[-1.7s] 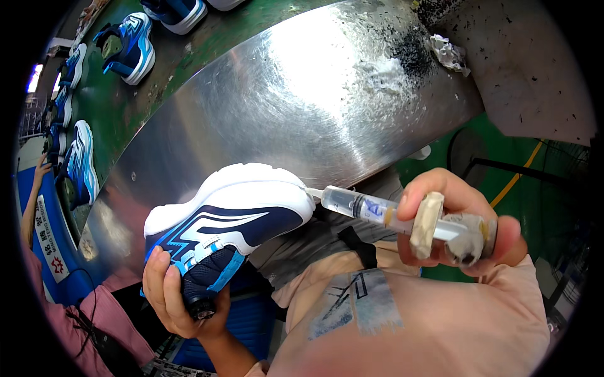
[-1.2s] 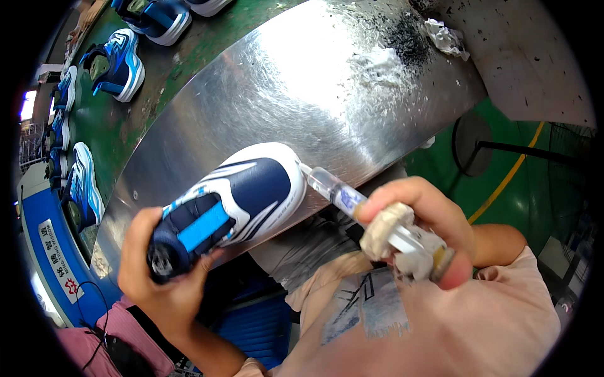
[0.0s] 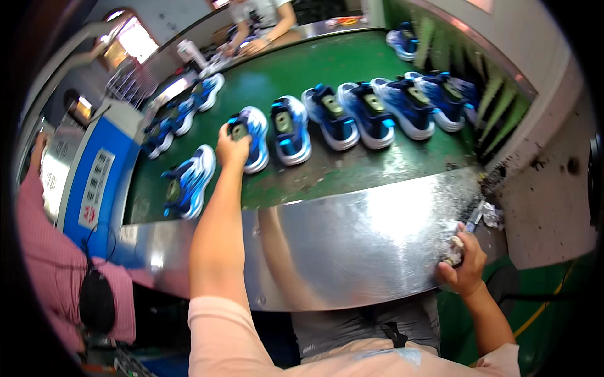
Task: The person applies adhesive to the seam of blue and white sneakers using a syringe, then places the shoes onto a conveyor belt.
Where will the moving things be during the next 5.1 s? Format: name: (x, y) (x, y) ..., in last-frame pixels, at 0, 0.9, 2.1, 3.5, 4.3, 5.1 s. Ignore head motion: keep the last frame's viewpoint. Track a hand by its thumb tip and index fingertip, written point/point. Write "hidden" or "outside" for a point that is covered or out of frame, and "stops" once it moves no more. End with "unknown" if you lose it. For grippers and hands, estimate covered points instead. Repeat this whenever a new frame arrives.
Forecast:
glue syringe with taped grip: (462, 236) (444, 219) (530, 221) (544, 235) (438, 311) (421, 333)
blue and white sneaker: (250, 139) (254, 158) stops
blue and white sneaker: (189, 184) (230, 240) (392, 306) (457, 293) (315, 304) (329, 312)
left hand: (249, 135)/(226, 123) (241, 276)/(223, 253) (429, 340)/(437, 329) (505, 341)/(518, 327) (360, 349)/(349, 324) (295, 354)/(277, 306)
right hand: (438, 262)/(461, 231) (420, 244)/(443, 217) (577, 193)/(529, 206) unknown

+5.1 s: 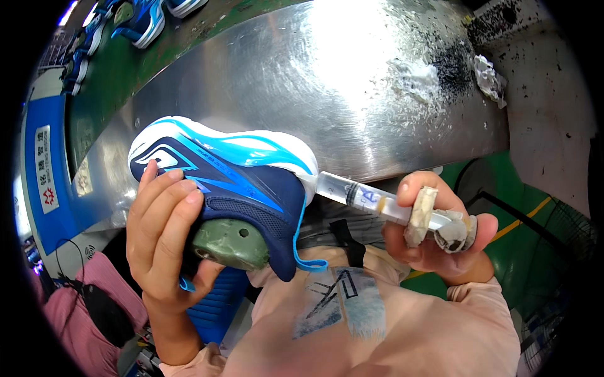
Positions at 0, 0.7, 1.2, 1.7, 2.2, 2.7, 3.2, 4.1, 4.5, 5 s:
glue syringe with taped grip: (392, 207) (314, 253) (289, 262) (265, 270) (358, 106) (415, 207) (429, 267) (288, 257) (330, 322) (317, 318)
blue and white sneaker: (226, 184) (198, 175) (220, 180) (241, 157) (302, 163) (343, 201) (316, 216) (190, 193) (204, 200) (197, 171)
left hand: (233, 252)/(196, 192) (179, 209)/(149, 161) (189, 153)/(166, 169) (215, 93)/(183, 128) (280, 206)/(286, 189) (343, 256)/(344, 279) (286, 271)/(271, 289) (166, 225)/(130, 225) (184, 247)/(132, 230) (165, 232)/(135, 148)
right hand: (519, 219)/(374, 193) (425, 314)/(308, 207) (309, 354)/(285, 231) (255, 347)/(269, 245) (429, 61)/(356, 88) unknown

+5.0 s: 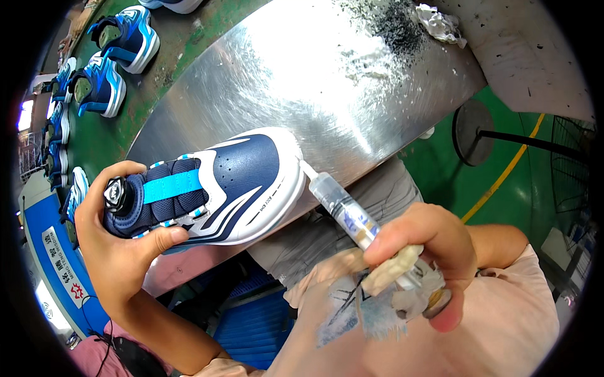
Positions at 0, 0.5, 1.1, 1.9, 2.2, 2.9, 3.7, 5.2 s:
glue syringe with taped grip: (377, 245) (416, 25) (295, 93) (275, 111) (261, 109) (304, 77) (433, 76) (400, 63)
blue and white sneaker: (208, 193) (158, 158) (219, 146) (214, 160) (206, 152) (171, 148) (107, 123) (107, 123)
blue and white sneaker: (75, 193) (75, 193) (75, 193) (75, 193) (75, 193) (75, 193) (75, 193) (174, 231)
left hand: (192, 235)/(141, 172) (132, 160)/(116, 153) (179, 142)/(152, 151) (172, 142)/(148, 152) (167, 139)/(146, 143) (126, 144)/(122, 150) (106, 216)/(96, 229) (263, 219)/(230, 177)
right hand: (447, 335)/(366, 241) (448, 40)/(412, 26) (280, 154)/(286, 67) (271, 160)/(259, 87) (248, 159)/(245, 88) (289, 135)/(293, 52) (417, 121)/(428, 67) (392, 87)/(391, 59)

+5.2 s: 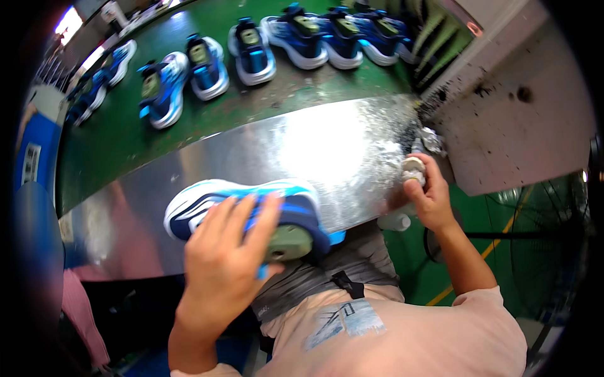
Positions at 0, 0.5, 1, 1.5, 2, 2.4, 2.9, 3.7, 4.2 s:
glue syringe with taped grip: (413, 165) (419, 134) (263, 185) (215, 192) (304, 186) (344, 209) (357, 240) (371, 261) (309, 272)
blue and white sneaker: (250, 219) (263, 243) (303, 236) (303, 227) (288, 229) (266, 236) (250, 246) (253, 259) (249, 259)
left hand: (267, 262)/(265, 208) (331, 276)/(340, 263) (381, 285)/(382, 265) (381, 278)/(381, 256) (369, 282)/(372, 263) (342, 287)/(353, 267) (320, 290)/(326, 279) (251, 311)/(243, 281) (205, 264)/(211, 214)
right hand: (403, 183)/(407, 160) (488, 116)/(408, 117) (287, 45)/(226, 174) (165, 46)/(214, 182) (405, 38)/(297, 168) (466, 153)/(336, 199) (475, 218)/(355, 230) (457, 236)/(366, 254) (384, 277)/(295, 258)

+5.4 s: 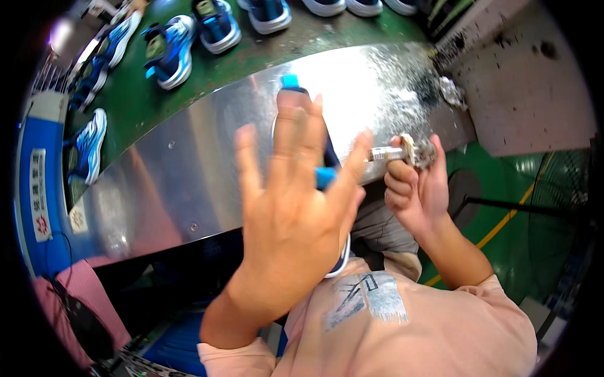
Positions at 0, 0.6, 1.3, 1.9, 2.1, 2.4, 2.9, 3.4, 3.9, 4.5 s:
glue syringe with taped grip: (398, 153) (401, 184) (456, 199) (417, 212) (415, 216) (401, 229) (383, 238) (399, 86) (288, 119) (276, 123)
blue and white sneaker: (311, 170) (328, 230) (294, 238) (250, 222) (248, 211) (252, 207) (236, 176) (288, 212) (295, 206) (286, 206)
left hand: (336, 192)/(337, 138) (352, 259)/(361, 270) (293, 270)/(273, 287) (240, 260)/(190, 252) (241, 254)/(183, 234) (226, 244)/(174, 196) (213, 206)/(182, 131) (292, 244)/(305, 244) (339, 255)/(353, 269) (332, 248)/(345, 266)
right hand: (431, 133)/(394, 141) (468, 81)/(379, 178) (562, 167)/(450, 188) (523, 215)/(405, 203) (517, 255)/(399, 211) (486, 301)/(392, 219) (448, 318)/(374, 232) (382, 124)/(384, 70) (284, 160)/(275, 99) (272, 158)/(263, 103)

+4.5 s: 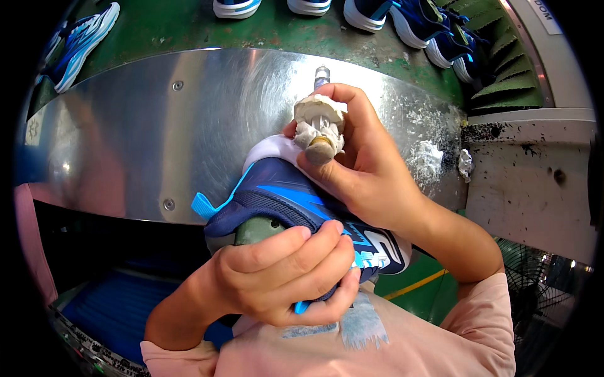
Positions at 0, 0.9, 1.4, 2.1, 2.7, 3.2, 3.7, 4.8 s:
glue syringe with taped grip: (320, 118) (431, 126) (435, 173) (461, 185) (415, 182) (451, 165) (403, 173) (390, 172)
blue and white sneaker: (302, 207) (293, 215) (292, 219) (295, 233) (306, 225) (300, 223) outside outside
blue and white sneaker: (80, 47) (80, 47) (80, 47) (80, 47) (80, 47) (80, 47) (80, 47) (120, 32)
left hand: (330, 259)/(345, 279) (328, 259)/(351, 270) (320, 255)/(352, 259) (327, 283)/(343, 299) (346, 277)/(362, 289) (332, 272)/(350, 285) outside (69, 76)/(58, 82)
right hand: (301, 152)/(313, 91) (416, 141)/(430, 108) (427, 190)/(432, 158) (518, 193)/(464, 173) (521, 137)/(412, 164) (548, 151)/(455, 127) (376, 192)/(401, 163) (361, 179)/(386, 155)

